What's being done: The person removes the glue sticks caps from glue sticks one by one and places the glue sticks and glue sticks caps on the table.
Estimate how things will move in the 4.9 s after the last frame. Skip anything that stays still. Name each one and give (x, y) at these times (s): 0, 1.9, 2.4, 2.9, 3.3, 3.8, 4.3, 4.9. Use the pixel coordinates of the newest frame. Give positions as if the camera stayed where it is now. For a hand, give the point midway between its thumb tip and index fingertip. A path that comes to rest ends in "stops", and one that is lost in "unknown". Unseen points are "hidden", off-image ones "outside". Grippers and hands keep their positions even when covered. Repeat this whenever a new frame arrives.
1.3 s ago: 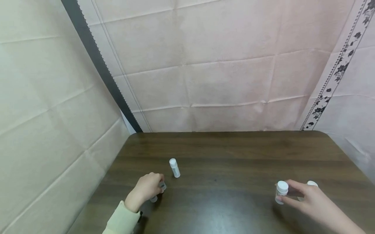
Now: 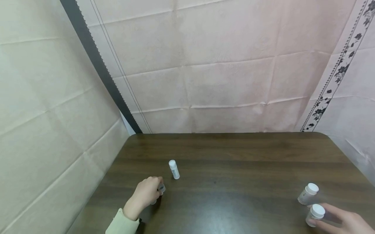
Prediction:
left hand: (161, 190) (160, 176) (167, 179) (177, 182) (189, 185) (200, 192) (202, 194) (202, 196)
right hand: (310, 215) (329, 194) (261, 176) (226, 155) (204, 153) (180, 157) (172, 163) (170, 171)

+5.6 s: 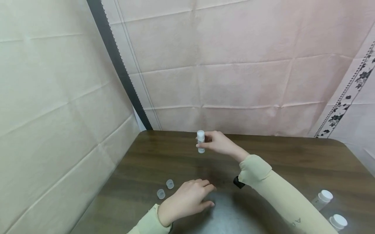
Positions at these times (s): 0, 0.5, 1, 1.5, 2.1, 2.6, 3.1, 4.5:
white glue stick: (201, 142) (221, 154) (230, 164) (228, 167) (226, 180) (228, 185) (227, 187) (228, 191)
translucent glue stick cap: (200, 134) (222, 144) (230, 155) (227, 158) hidden hidden hidden hidden
left hand: (213, 199) (207, 190) (198, 170) (201, 136) (224, 160) (223, 164) (222, 167) (217, 174)
right hand: (195, 143) (214, 155) (223, 167) (221, 170) (224, 175) (228, 178) (222, 182) (221, 186)

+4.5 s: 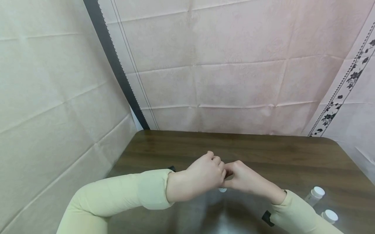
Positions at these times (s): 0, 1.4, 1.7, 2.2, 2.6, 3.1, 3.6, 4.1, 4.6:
white glue stick: (223, 189) (223, 191) (223, 190) (222, 190) (219, 184) (220, 184) (236, 182) (241, 178) (243, 179)
translucent glue stick cap: hidden hidden hidden hidden hidden hidden (174, 143) (161, 146) (163, 181)
left hand: (213, 173) (208, 176) (213, 172) (214, 169) (214, 149) (207, 146) (176, 145) (163, 148) (163, 183)
right hand: (217, 184) (213, 187) (216, 186) (216, 186) (213, 187) (215, 188) (229, 186) (237, 184) (238, 182)

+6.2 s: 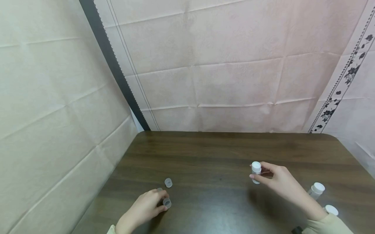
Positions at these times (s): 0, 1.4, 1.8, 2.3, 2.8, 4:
white glue stick: (256, 173) (268, 175) (268, 177) (266, 179) (266, 180) hidden
right hand: (250, 174) (262, 175) (261, 176) (260, 179) (260, 181) unknown

